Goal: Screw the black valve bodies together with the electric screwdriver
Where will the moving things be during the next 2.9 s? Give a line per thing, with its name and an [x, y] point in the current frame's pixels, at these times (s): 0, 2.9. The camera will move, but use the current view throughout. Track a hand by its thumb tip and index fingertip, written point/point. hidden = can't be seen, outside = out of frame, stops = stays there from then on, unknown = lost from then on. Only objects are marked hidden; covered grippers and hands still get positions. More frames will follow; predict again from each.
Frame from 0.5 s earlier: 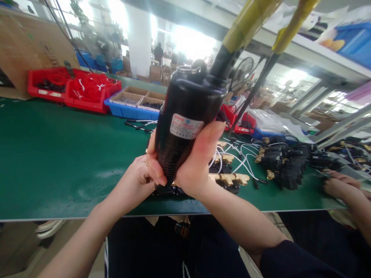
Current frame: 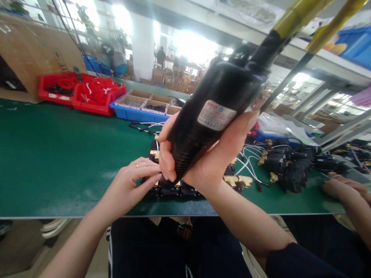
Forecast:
black electric screwdriver: [209, 116] [139, 122]
left hand: [161, 175]/[159, 186] [152, 178]/[147, 186]
right hand: [252, 102]/[160, 139] [128, 107]/[116, 156]

